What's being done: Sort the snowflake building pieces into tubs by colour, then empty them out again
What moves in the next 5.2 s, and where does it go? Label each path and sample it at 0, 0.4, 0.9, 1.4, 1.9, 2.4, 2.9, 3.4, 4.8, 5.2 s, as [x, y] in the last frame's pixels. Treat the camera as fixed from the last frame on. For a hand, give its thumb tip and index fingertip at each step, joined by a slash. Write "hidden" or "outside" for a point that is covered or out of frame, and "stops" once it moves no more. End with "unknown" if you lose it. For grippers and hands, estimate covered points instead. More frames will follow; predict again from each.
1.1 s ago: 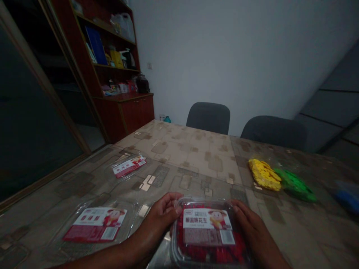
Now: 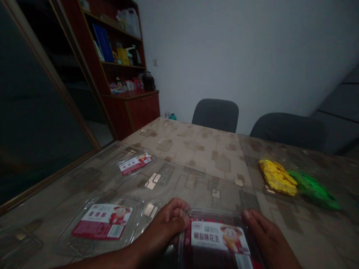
clear lidded plastic tub of red snowflake pieces: [220, 245] [219, 245] [220, 244] [221, 245] [224, 249] [223, 252] [224, 252] [223, 258] stops
left hand: [191, 216]/[187, 215] [192, 209]/[186, 217] [192, 209]/[187, 217] [192, 210]/[187, 218] [194, 213]/[192, 217] [193, 216]/[192, 221] [190, 215]/[189, 221] [192, 224]/[187, 226] [192, 227]/[191, 214] [188, 241]/[188, 222]
right hand: [242, 210]/[245, 230] [243, 209]/[247, 233] [244, 208]/[244, 230] [244, 208]/[244, 228] [247, 211]/[248, 231] [253, 212]/[246, 232] [245, 211]/[245, 233] [243, 211]/[249, 232] [253, 228]/[235, 222] [250, 226]/[235, 219]

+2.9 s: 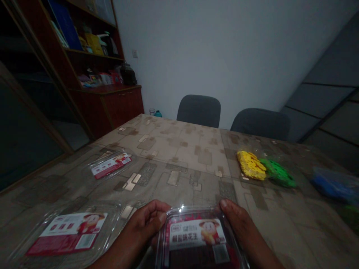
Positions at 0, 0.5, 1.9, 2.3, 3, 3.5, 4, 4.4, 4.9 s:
left hand: [168, 211]/[170, 216] [169, 219]/[167, 221] [169, 222]/[170, 210] [164, 237]/[167, 218] [169, 205]/[164, 208] [173, 202]/[169, 210] [173, 206]/[175, 211] [175, 219]/[180, 210] [174, 212]/[175, 204]
right hand: [220, 199]/[220, 219] [219, 200]/[224, 217] [226, 213]/[213, 211] [224, 212]/[214, 207] [223, 211]/[214, 209] [223, 210]/[213, 209] [224, 208]/[217, 213] [222, 208]/[213, 207] [217, 201]/[214, 217]

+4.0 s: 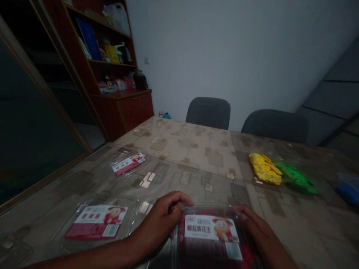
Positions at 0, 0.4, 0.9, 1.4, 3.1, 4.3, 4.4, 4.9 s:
clear lidded plastic tub of red snowflake pieces: [214, 237] [215, 240] [214, 238] [214, 239] [209, 249] [208, 257] [210, 258] [211, 260]
left hand: [188, 205]/[190, 210] [190, 217]/[194, 209] [190, 210]/[189, 204] [192, 213]/[190, 213] [183, 223]/[179, 224] [183, 222]/[178, 225] [183, 225]/[178, 225] [176, 232]/[175, 215]
right hand: [238, 210]/[230, 216] [236, 210]/[226, 210] [231, 202]/[228, 219] [233, 202]/[229, 215] unknown

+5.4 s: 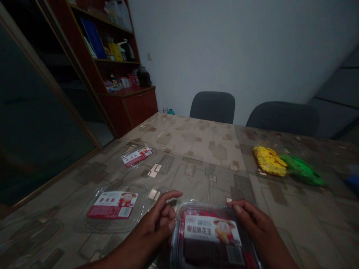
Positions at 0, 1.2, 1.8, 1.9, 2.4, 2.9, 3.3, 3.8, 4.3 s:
clear lidded plastic tub of red snowflake pieces: [213, 238] [216, 206] [215, 206] [215, 207] [214, 205] [215, 204] [219, 210] [221, 218] [223, 218]
left hand: [176, 218]/[181, 203] [197, 218]/[193, 181] [198, 228]/[192, 182] [199, 229]/[193, 183] [197, 228]/[192, 183] [198, 223]/[192, 181] [194, 221]/[203, 179] [194, 223]/[195, 179] [195, 196]/[195, 196]
right hand: [234, 205]/[227, 211] [248, 215]/[238, 206] [248, 213]/[239, 203] [248, 215]/[240, 204] [248, 213]/[239, 202] [249, 212]/[238, 200] [248, 189]/[242, 183] [233, 193]/[229, 196] [232, 193]/[228, 195]

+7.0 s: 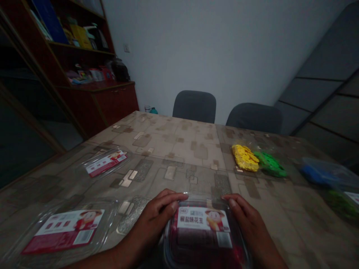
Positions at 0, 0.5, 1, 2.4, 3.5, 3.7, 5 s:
clear lidded plastic tub of red snowflake pieces: [205, 231] [205, 237] [206, 238] [200, 226] [207, 219] [207, 220] [205, 231]
left hand: [180, 202]/[189, 202] [179, 211]/[188, 201] outside/[195, 215] [183, 262]/[192, 196] [185, 256]/[181, 178] [186, 255]/[179, 177] [192, 264]/[183, 183]
right hand: [229, 199]/[221, 203] [229, 201]/[219, 202] [232, 206]/[224, 192] [206, 246]/[199, 204] [248, 208]/[221, 184] [245, 205]/[221, 185] [225, 253]/[204, 213]

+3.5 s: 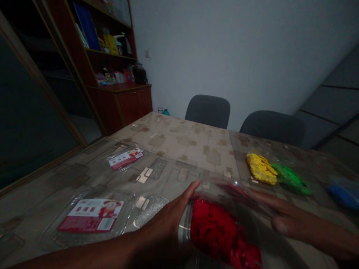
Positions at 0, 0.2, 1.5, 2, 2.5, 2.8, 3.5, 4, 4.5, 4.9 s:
clear lidded plastic tub of red snowflake pieces: [223, 227] [224, 228] [221, 240] [222, 239] [219, 235] [219, 236] [217, 235] [224, 240] [227, 244] [226, 244]
left hand: [199, 261]/[197, 182] [199, 260]/[196, 180] outside/[198, 186] [188, 268]/[196, 192] [195, 219]/[196, 199] [196, 219]/[195, 200] [199, 203]/[191, 207] [201, 208]/[191, 215] [202, 212]/[195, 218] [200, 208]/[194, 215]
right hand: [270, 222]/[238, 193] [267, 219]/[238, 194] [241, 267]/[219, 221] [225, 252]/[215, 220] [229, 242]/[213, 222] [228, 245]/[214, 223] [229, 241]/[214, 222] [258, 224]/[244, 210] [255, 212]/[247, 225] [253, 212]/[245, 222]

